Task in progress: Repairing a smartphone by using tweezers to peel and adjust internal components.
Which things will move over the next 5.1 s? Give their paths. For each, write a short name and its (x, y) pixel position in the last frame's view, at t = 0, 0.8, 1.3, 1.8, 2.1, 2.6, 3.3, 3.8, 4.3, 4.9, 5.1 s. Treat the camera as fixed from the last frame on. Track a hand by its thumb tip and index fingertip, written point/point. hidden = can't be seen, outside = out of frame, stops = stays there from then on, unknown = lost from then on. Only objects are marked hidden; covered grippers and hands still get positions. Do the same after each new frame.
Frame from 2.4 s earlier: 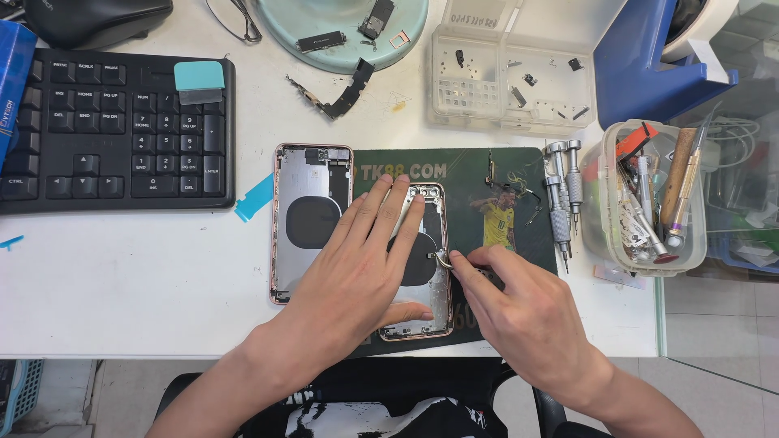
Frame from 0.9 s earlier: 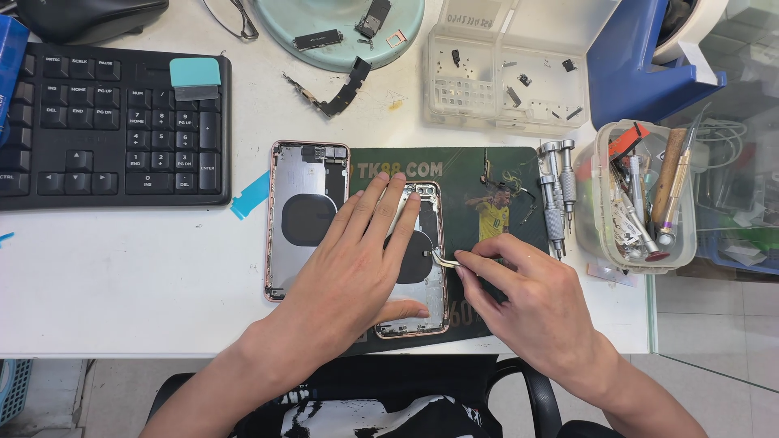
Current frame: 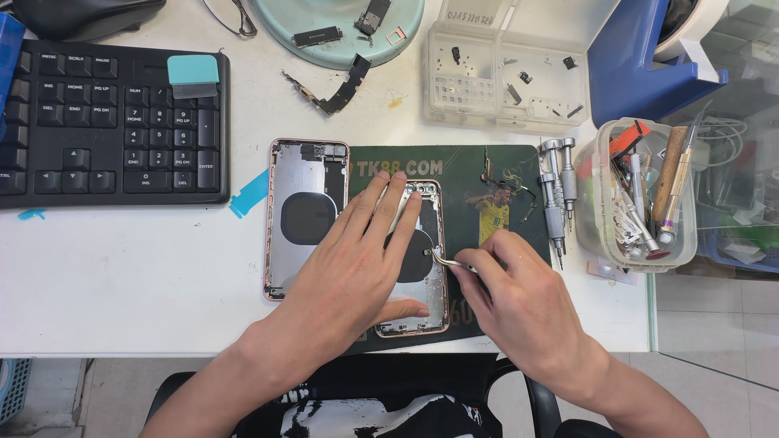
curved metal tweezers: (469, 266) (466, 260) (472, 254) (465, 253) (467, 254) (465, 246) (464, 247) (467, 251) (466, 253) (462, 250) (460, 249)
right hand: (457, 265)/(462, 259) (455, 259)/(461, 251) (467, 262)/(459, 246) (458, 257)/(457, 247) (454, 250)/(463, 249) (467, 251)/(468, 238) (460, 249)/(465, 240) (463, 254)/(469, 244) (462, 256)/(468, 245) (458, 253)/(465, 242) (455, 251)/(464, 244)

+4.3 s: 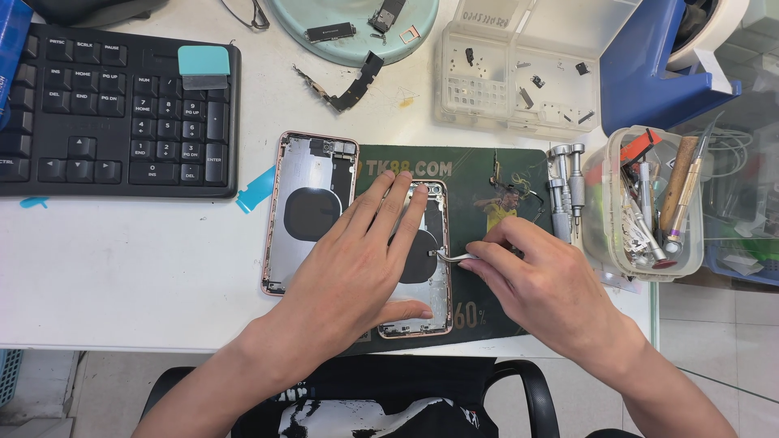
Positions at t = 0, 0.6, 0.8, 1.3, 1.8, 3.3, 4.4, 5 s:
left hand: (434, 312)/(423, 190) (432, 312)/(426, 190) (433, 312)/(425, 190) (432, 312)/(425, 189) (434, 313)/(423, 188) (433, 313)/(423, 188) (427, 313)/(435, 225) (432, 316)/(428, 199)

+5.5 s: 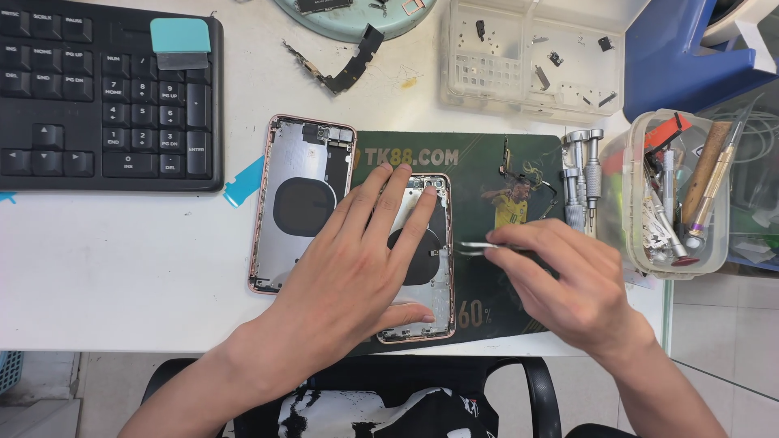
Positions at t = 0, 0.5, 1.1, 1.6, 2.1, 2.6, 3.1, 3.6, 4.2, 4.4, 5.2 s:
curved metal tweezers: (494, 247) (479, 263) (480, 260) (476, 258) (471, 254) (479, 244) (480, 233) (478, 232) (478, 230) (474, 232) (476, 225)
left hand: (434, 318)/(431, 190) (436, 320)/(433, 194) (426, 280)/(430, 244) (416, 297)/(428, 231) (416, 298)/(429, 227) (417, 300)/(427, 220) (414, 297)/(420, 204) (415, 297)/(420, 197) stops
right hand: (505, 247)/(492, 248) (480, 263)/(476, 259) (478, 259)/(479, 253) (476, 255)/(474, 252) (470, 253)/(468, 251) (472, 244)/(466, 238) (458, 241)/(486, 234) (470, 238)/(469, 222) (461, 236)/(470, 225) (462, 235)/(473, 229) (462, 234)/(476, 218)

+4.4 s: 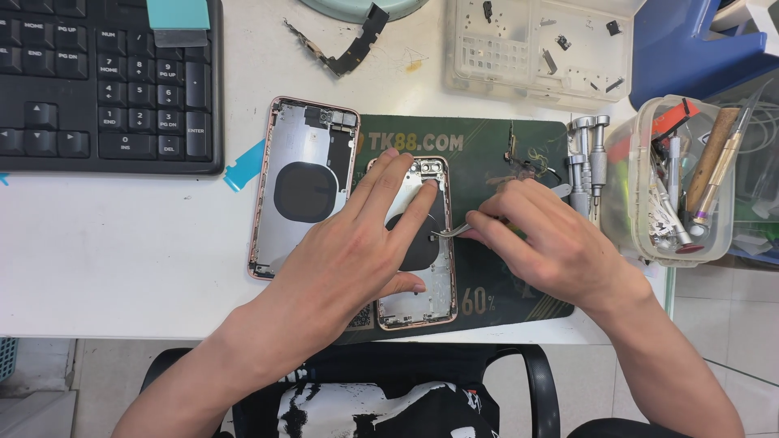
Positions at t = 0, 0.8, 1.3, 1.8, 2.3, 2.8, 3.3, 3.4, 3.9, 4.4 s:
left hand: (417, 288)/(428, 181) (417, 289)/(426, 181) (418, 290)/(424, 189) (419, 290)/(421, 192) (418, 291)/(420, 192) (417, 292)/(419, 201) stops
right hand: (468, 224)/(479, 217) (467, 223)/(482, 206) (463, 224)/(483, 211) (460, 221)/(480, 210) (463, 221)/(477, 209) (464, 217)/(472, 207) (473, 215)/(470, 210) (477, 215)/(472, 215) (466, 211)/(464, 205) (465, 212)/(463, 204)

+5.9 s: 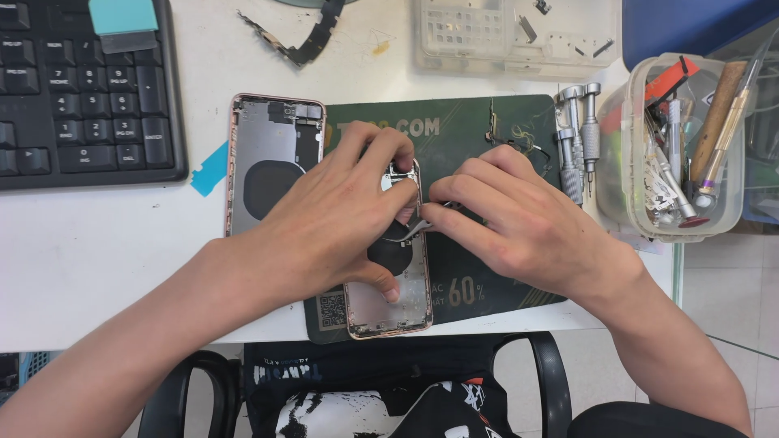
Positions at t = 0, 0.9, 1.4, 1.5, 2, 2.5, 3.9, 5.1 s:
curved metal tweezers: (438, 213) (452, 228) (434, 225) (436, 221) (449, 216) (452, 214) (457, 206) (467, 208)
left hand: (390, 299)/(391, 211) (388, 302)/(387, 216) (402, 309)/(420, 172) (404, 311)/(418, 170) (412, 303)/(412, 154) (411, 306)/(415, 153) (408, 303)/(418, 141) (409, 301)/(423, 151)
right hand: (440, 197)/(428, 204) (413, 264)/(421, 238) (402, 232)/(417, 237) (406, 229)/(418, 239) (411, 225)/(422, 242) (415, 229)/(429, 243) (406, 239)/(426, 246) (412, 244)/(425, 250)

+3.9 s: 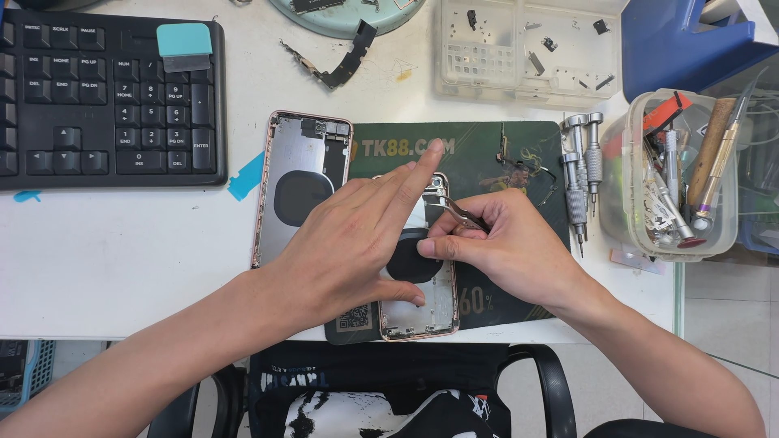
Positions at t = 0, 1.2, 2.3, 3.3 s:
curved metal tweezers: (467, 217) (476, 218) (465, 225) (554, 178)
black wireless charging coil pad: (414, 255) (414, 255) (415, 259) (496, 216)
left hand: (417, 309)/(435, 153) (418, 306)/(439, 163) (414, 331)/(429, 182) (430, 285)/(424, 194)
right hand: (418, 246)/(437, 253) (424, 250)/(436, 256) (415, 261)/(422, 256) (502, 202)/(496, 188)

